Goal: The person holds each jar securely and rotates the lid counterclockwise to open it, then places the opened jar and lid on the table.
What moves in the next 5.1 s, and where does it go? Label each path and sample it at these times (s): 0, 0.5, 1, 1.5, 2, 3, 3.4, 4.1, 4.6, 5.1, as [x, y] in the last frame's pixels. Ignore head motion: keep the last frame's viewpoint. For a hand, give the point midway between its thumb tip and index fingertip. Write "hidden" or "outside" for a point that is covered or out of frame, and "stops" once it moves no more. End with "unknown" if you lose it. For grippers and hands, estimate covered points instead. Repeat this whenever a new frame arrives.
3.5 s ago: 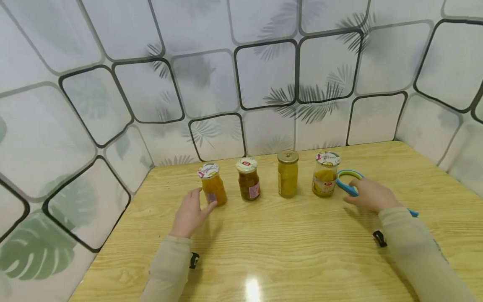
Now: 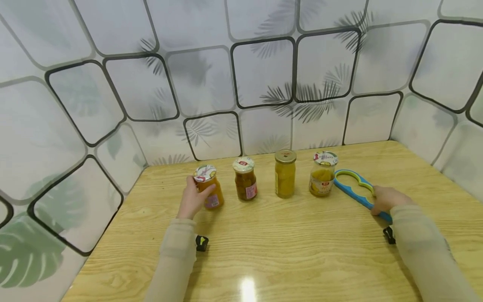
glass jar of orange preserves with purple label: [211, 191] [214, 196] [217, 198] [225, 201] [241, 211] [252, 216] stops
white jar lid with fruit print: [205, 173] [210, 177] [212, 178] [221, 181] [237, 190] [249, 194] [249, 190] stops
blue and green jar opener: [360, 190] [358, 186] [358, 183] [363, 157] [352, 147] [277, 187] [276, 190] [276, 195] stops
left hand: [207, 180] [217, 185] [219, 184] [229, 185] [247, 195] [259, 207] [258, 204] [258, 196] stops
right hand: [371, 201] [377, 206] [377, 200] [377, 178] [365, 164] [297, 191] [297, 193] stops

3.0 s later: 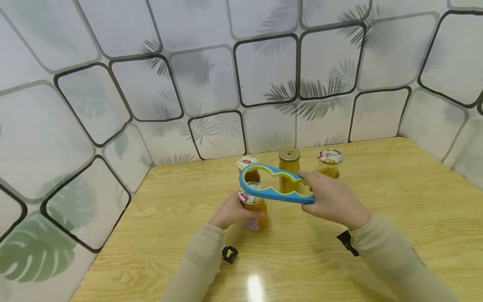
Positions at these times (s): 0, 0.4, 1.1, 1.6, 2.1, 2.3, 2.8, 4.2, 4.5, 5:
glass jar of orange preserves with purple label: [256, 215] [256, 215] [256, 217] [256, 218] [255, 218] [255, 218] [257, 219] [260, 231] [261, 230] [260, 225]
white jar lid with fruit print: [252, 193] [253, 188] [255, 188] [255, 188] [254, 188] [254, 188] [255, 190] [257, 203] [255, 200] [256, 194]
blue and green jar opener: [281, 185] [279, 188] [279, 193] [279, 193] [279, 193] [279, 192] [280, 193] [283, 203] [282, 201] [282, 197]
left hand: [262, 205] [261, 202] [261, 195] [262, 194] [262, 194] [262, 195] [264, 197] [261, 209] stops
right hand: [301, 189] [300, 191] [298, 194] [298, 194] [298, 193] [298, 193] [300, 194] stops

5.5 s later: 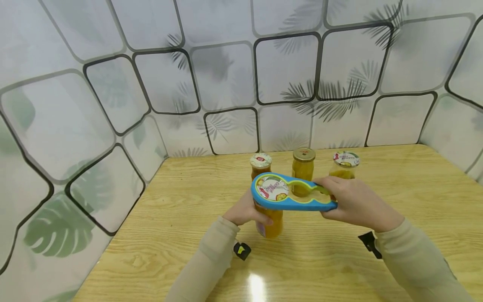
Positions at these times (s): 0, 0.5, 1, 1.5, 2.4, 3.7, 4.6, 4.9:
glass jar of orange preserves with purple label: [270, 220] [250, 197] [237, 190] [234, 191] [231, 190] [229, 180] stops
white jar lid with fruit print: [272, 188] [275, 185] [274, 187] [274, 188] [273, 190] [276, 189] [268, 178] [256, 185]
blue and green jar opener: [297, 193] [299, 190] [298, 191] [298, 193] [297, 194] [300, 193] [291, 190] [270, 184]
left hand: [276, 204] [259, 187] [243, 181] [240, 180] [237, 181] [227, 172] [219, 176] [222, 187]
right hand: [316, 197] [318, 194] [317, 196] [317, 196] [316, 198] [318, 196] [305, 202] [283, 205]

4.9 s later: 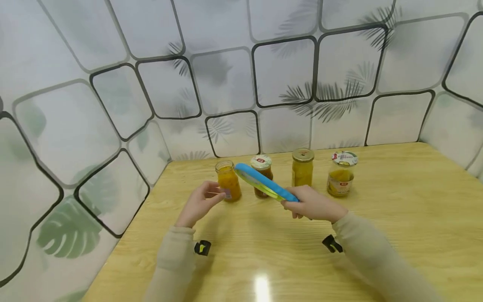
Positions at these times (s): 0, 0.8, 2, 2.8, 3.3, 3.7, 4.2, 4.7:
white jar lid with fruit print: [255, 185] [231, 201] [233, 211] [241, 210] stops
blue and green jar opener: [269, 185] [249, 214] [251, 222] [250, 222] [250, 223] [251, 222] [257, 204] [272, 175]
right hand: [282, 204] [256, 228] [256, 233] [255, 231] [257, 231] [259, 230] [267, 214] [282, 190]

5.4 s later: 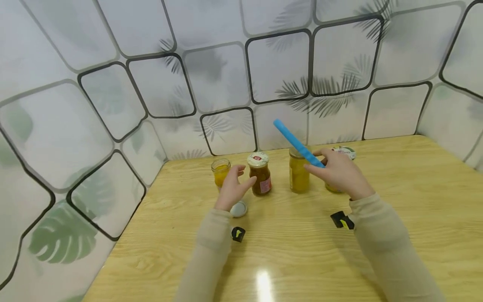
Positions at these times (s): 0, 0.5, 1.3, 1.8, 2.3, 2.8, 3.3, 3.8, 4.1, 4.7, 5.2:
blue and green jar opener: [300, 145] [301, 144] [300, 144] [299, 145] [295, 147] [293, 149] [291, 150] [291, 151] [292, 151] [292, 151] [287, 154]
dark jam jar with pink label and cream lid: [260, 176] [260, 176] [261, 177] [262, 182] [265, 191] [268, 200] [268, 201] [268, 202] [265, 201] [254, 185] [250, 186]
left hand: [251, 172] [254, 165] [259, 164] [262, 171] [266, 181] [269, 190] [272, 195] [274, 196] [271, 195] [260, 177] [255, 175]
right hand: [308, 160] [309, 160] [309, 160] [308, 160] [304, 163] [302, 164] stops

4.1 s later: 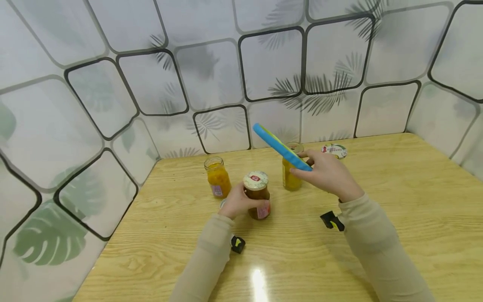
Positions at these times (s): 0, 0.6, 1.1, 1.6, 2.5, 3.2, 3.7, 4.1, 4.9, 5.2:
blue and green jar opener: [284, 148] [284, 149] [280, 152] [274, 163] [273, 170] stops
dark jam jar with pink label and cream lid: [258, 199] [247, 183] [242, 184] [243, 184] [250, 190] stops
left hand: [263, 193] [252, 175] [248, 173] [250, 173] [255, 174] stops
right hand: [292, 164] [294, 163] [292, 164] [289, 169] [287, 175] [289, 177] stops

